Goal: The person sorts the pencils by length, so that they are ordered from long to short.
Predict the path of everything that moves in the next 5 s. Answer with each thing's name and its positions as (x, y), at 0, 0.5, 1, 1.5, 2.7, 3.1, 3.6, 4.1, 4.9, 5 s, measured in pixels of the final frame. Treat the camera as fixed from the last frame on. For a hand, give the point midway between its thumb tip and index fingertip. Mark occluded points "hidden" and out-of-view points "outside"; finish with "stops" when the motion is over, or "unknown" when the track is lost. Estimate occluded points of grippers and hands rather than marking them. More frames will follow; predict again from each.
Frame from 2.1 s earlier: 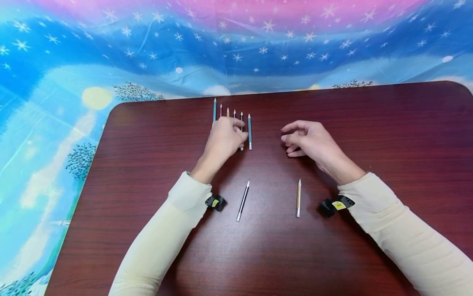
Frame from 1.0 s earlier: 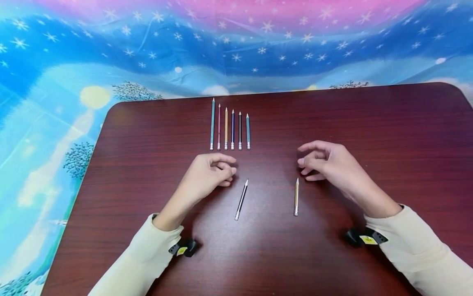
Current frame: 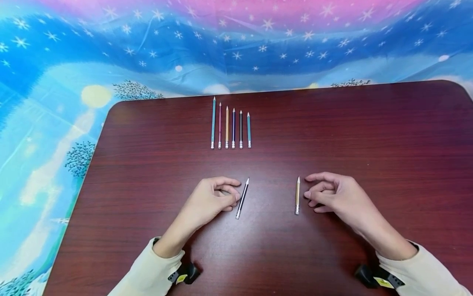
short dark blue pencil: (242, 198) (242, 198) (244, 198) (244, 198) (245, 194) (245, 191) (252, 172) (255, 140) (263, 129) (263, 130)
short yellow pencil: (297, 196) (297, 196) (295, 195) (299, 194) (301, 193) (301, 191) (298, 189) (297, 184) stops
left hand: (242, 193) (247, 194) (250, 196) (248, 196) (247, 195) (248, 190) (257, 169) (259, 137) (265, 125) (266, 126)
right hand: (308, 187) (301, 191) (296, 191) (298, 191) (303, 191) (303, 189) (300, 185) (298, 181) (301, 179) (302, 179)

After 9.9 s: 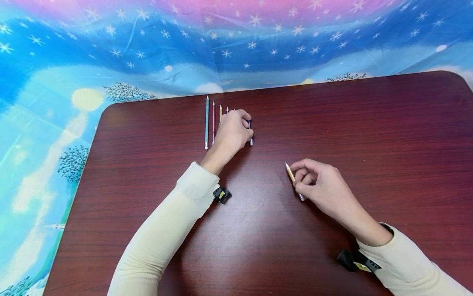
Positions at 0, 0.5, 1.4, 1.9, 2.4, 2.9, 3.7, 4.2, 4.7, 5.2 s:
short yellow pencil: (294, 181) (294, 180) (282, 153) (267, 137) (259, 129) stops
right hand: (296, 178) (296, 177) (284, 150) (269, 134) (262, 126) stops

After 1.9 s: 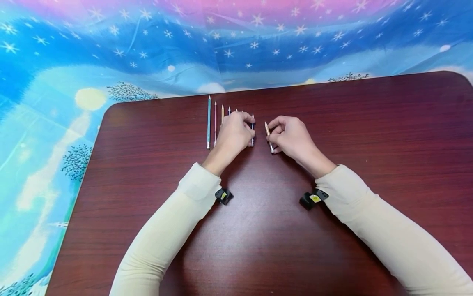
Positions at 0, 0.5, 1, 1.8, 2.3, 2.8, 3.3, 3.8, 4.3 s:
short yellow pencil: (269, 137) (261, 129) stops
right hand: (271, 134) (264, 126) stops

